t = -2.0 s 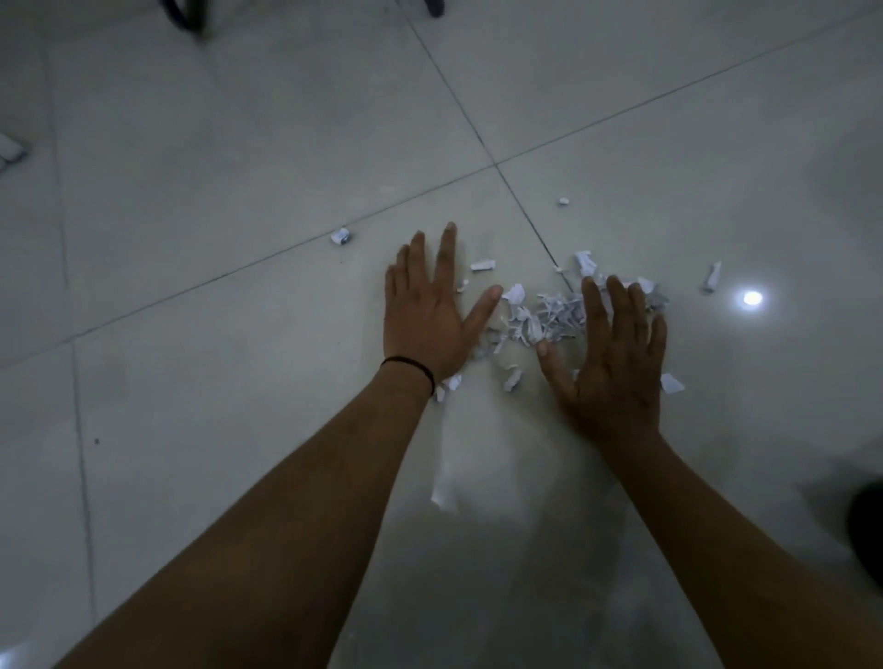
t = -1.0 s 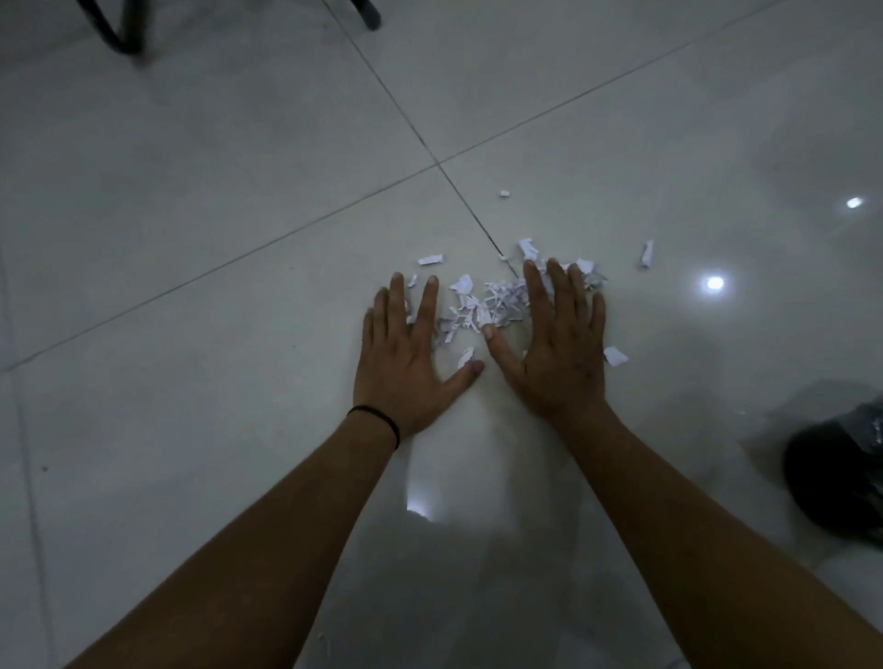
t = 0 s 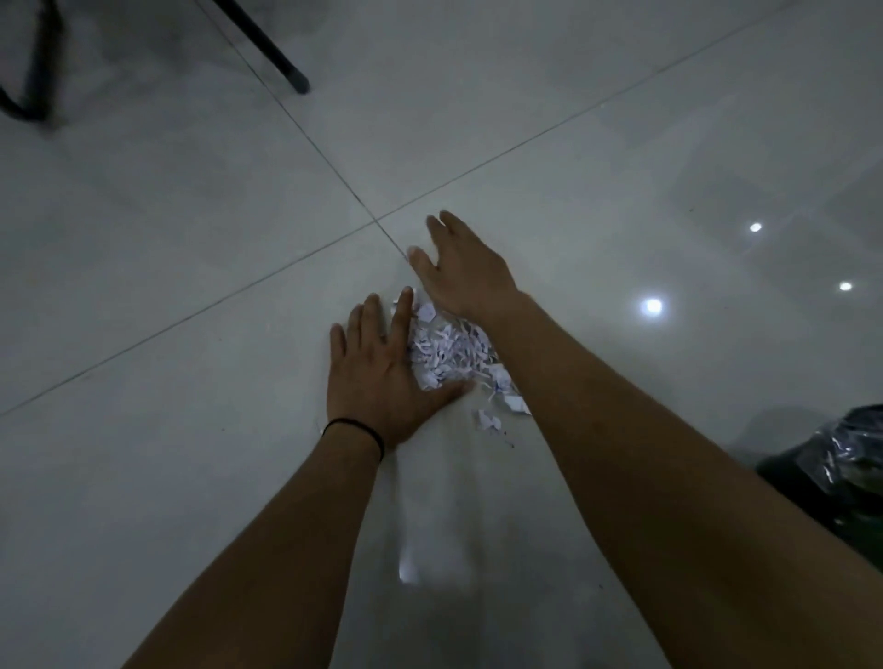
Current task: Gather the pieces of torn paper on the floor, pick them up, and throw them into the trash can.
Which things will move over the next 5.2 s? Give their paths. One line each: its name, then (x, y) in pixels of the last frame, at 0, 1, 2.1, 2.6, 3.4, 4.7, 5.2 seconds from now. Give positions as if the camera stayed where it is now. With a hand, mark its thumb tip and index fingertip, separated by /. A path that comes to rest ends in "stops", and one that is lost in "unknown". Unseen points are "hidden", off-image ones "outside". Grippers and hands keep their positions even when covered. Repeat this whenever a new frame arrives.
bunch of torn white paper: (450, 353) (462, 362) (405, 386) (381, 403) (429, 416) (413, 447) (410, 426)
left hand: (467, 379)/(402, 292) (464, 388)/(446, 307) (384, 389)/(363, 416) (377, 414)/(363, 422) (404, 429)/(394, 415) (393, 433)/(379, 447) (367, 388)/(371, 439)
right hand: (419, 253)/(438, 229) (445, 433)/(491, 302) (398, 458)/(426, 347) (376, 442)/(376, 360) (432, 440)/(442, 381) (403, 447)/(412, 433) (405, 426)/(427, 452)

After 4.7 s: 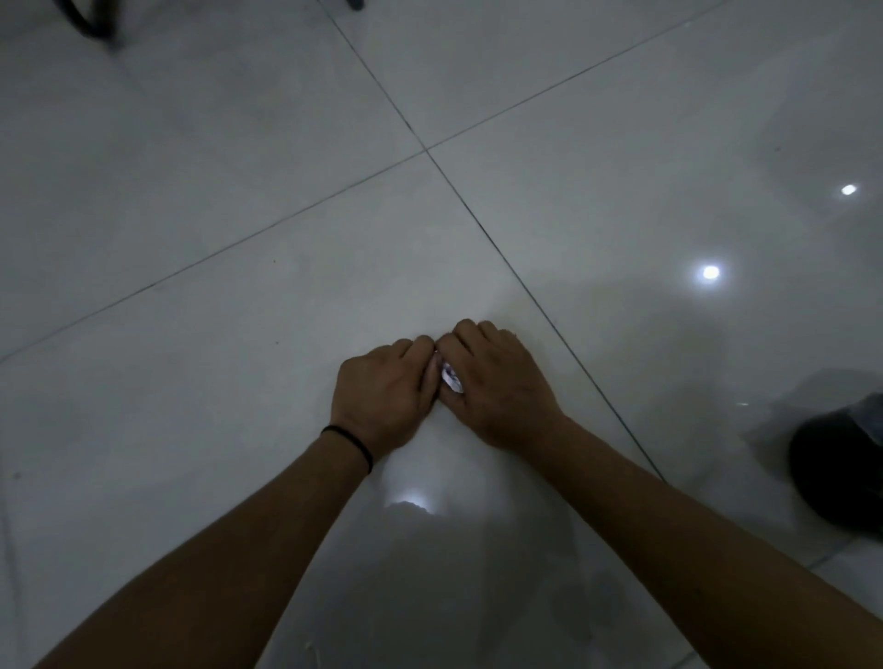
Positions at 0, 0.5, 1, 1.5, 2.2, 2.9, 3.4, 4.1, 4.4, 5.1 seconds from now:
bunch of torn white paper: (450, 375) (448, 356) (445, 330) (518, 380) (508, 377) (511, 377) (511, 379) (511, 380) (507, 378) (504, 364)
left hand: (433, 357)/(419, 370) (411, 311)/(412, 358) (343, 292)/(353, 362) (438, 387)/(377, 332) (423, 374)/(402, 399) (334, 393)/(318, 425) (326, 410)/(305, 447) (334, 365)/(316, 402) (373, 301)/(342, 333) (301, 367)/(295, 408)
right hand: (441, 372)/(451, 360) (445, 352)/(463, 378) (444, 321)/(477, 356) (522, 372)/(537, 399) (518, 376)/(535, 396) (520, 375)/(535, 396) (520, 374)/(536, 397) (519, 376)/(534, 398) (517, 379)/(537, 400) (525, 369)/(535, 396)

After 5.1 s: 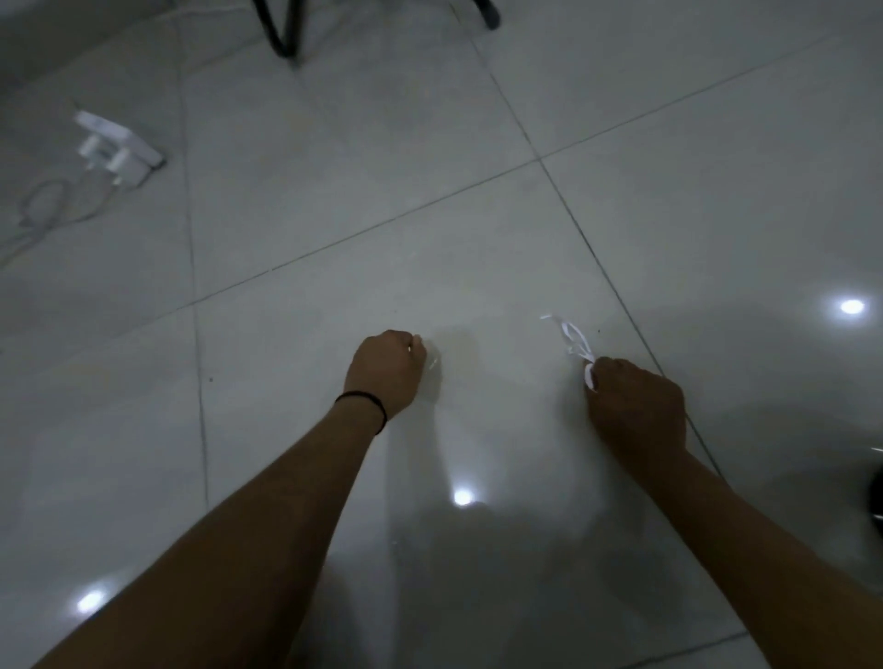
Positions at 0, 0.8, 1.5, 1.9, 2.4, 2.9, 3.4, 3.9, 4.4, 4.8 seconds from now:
bunch of torn white paper: (584, 355) (586, 356) (588, 376) (586, 378) (587, 377) (585, 373) (480, 447) (445, 487) (446, 484) (483, 453)
left hand: (414, 333)/(406, 364) (424, 356)/(417, 368) (421, 371)/(405, 389) (447, 386)/(422, 366) (422, 349)/(406, 370) (427, 357)/(411, 370) (400, 441)/(384, 461) (391, 549)/(378, 562) (384, 565)/(372, 569) (400, 491)/(382, 516)
right hand: (603, 363)/(608, 388) (599, 364)/(608, 387) (608, 389)/(608, 412) (603, 387)/(609, 413) (603, 387)/(608, 414) (602, 390)/(607, 415) (487, 465)/(498, 478) (459, 494)/(474, 512) (457, 492)/(473, 514) (494, 459)/(505, 488)

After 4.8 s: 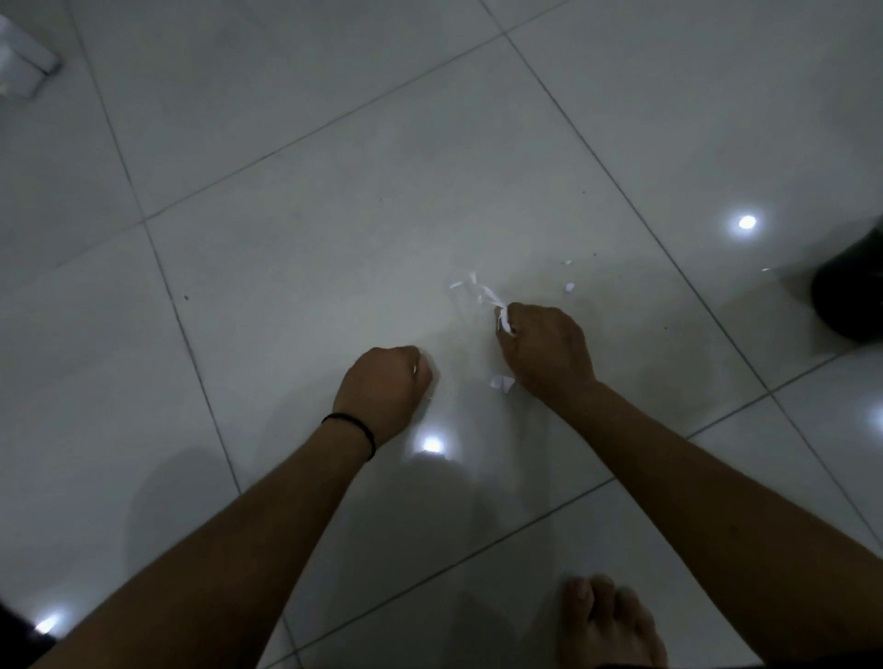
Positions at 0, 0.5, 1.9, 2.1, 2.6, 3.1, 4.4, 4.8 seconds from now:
bunch of torn white paper: (499, 309) (509, 352) (727, 327) outside hidden hidden hidden hidden
left hand: (424, 359)/(411, 383) (431, 400)/(411, 420) (701, 321)/(661, 343) outside/(879, 462) unknown
right hand: (510, 315)/(522, 339) (513, 361)/(533, 380) (751, 345)/(732, 378) outside unknown

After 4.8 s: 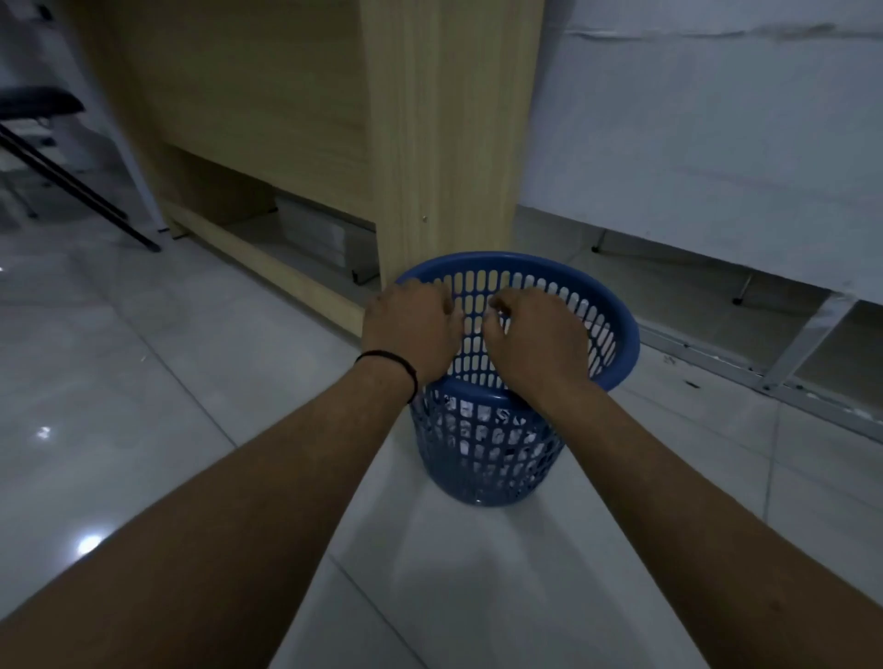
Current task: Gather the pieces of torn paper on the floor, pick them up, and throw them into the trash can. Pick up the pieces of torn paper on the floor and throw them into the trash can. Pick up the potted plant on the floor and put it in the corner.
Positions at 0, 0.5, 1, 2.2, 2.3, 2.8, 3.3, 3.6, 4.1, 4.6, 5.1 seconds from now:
left hand: (448, 310)/(435, 319) (49, 459)/(39, 424) unknown
right hand: (487, 309)/(488, 313) (52, 430)/(80, 376) outside unknown

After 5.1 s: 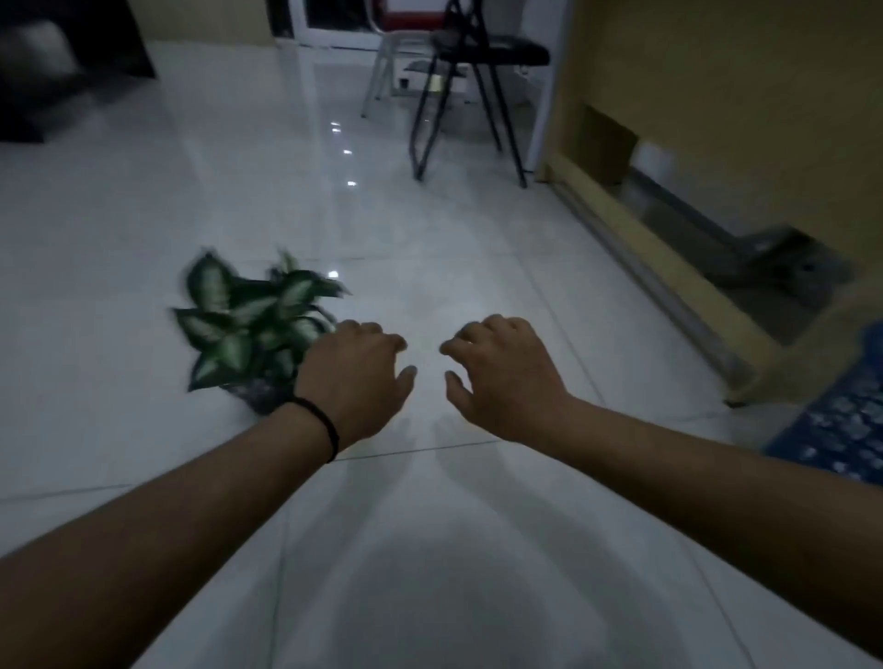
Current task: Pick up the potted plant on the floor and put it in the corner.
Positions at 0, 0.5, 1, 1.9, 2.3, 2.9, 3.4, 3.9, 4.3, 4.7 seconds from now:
leafy plant in black pot: (259, 348) (259, 348) (259, 350) (203, 326) outside hidden hidden hidden hidden outside
left hand: (419, 369)/(403, 348) (273, 431)/(244, 447) (272, 406)/(220, 392) (214, 369)/(170, 352) outside unknown
right hand: (447, 376)/(453, 361) (337, 396)/(353, 388) (292, 395)/(315, 364) (209, 371)/(235, 325) outside unknown

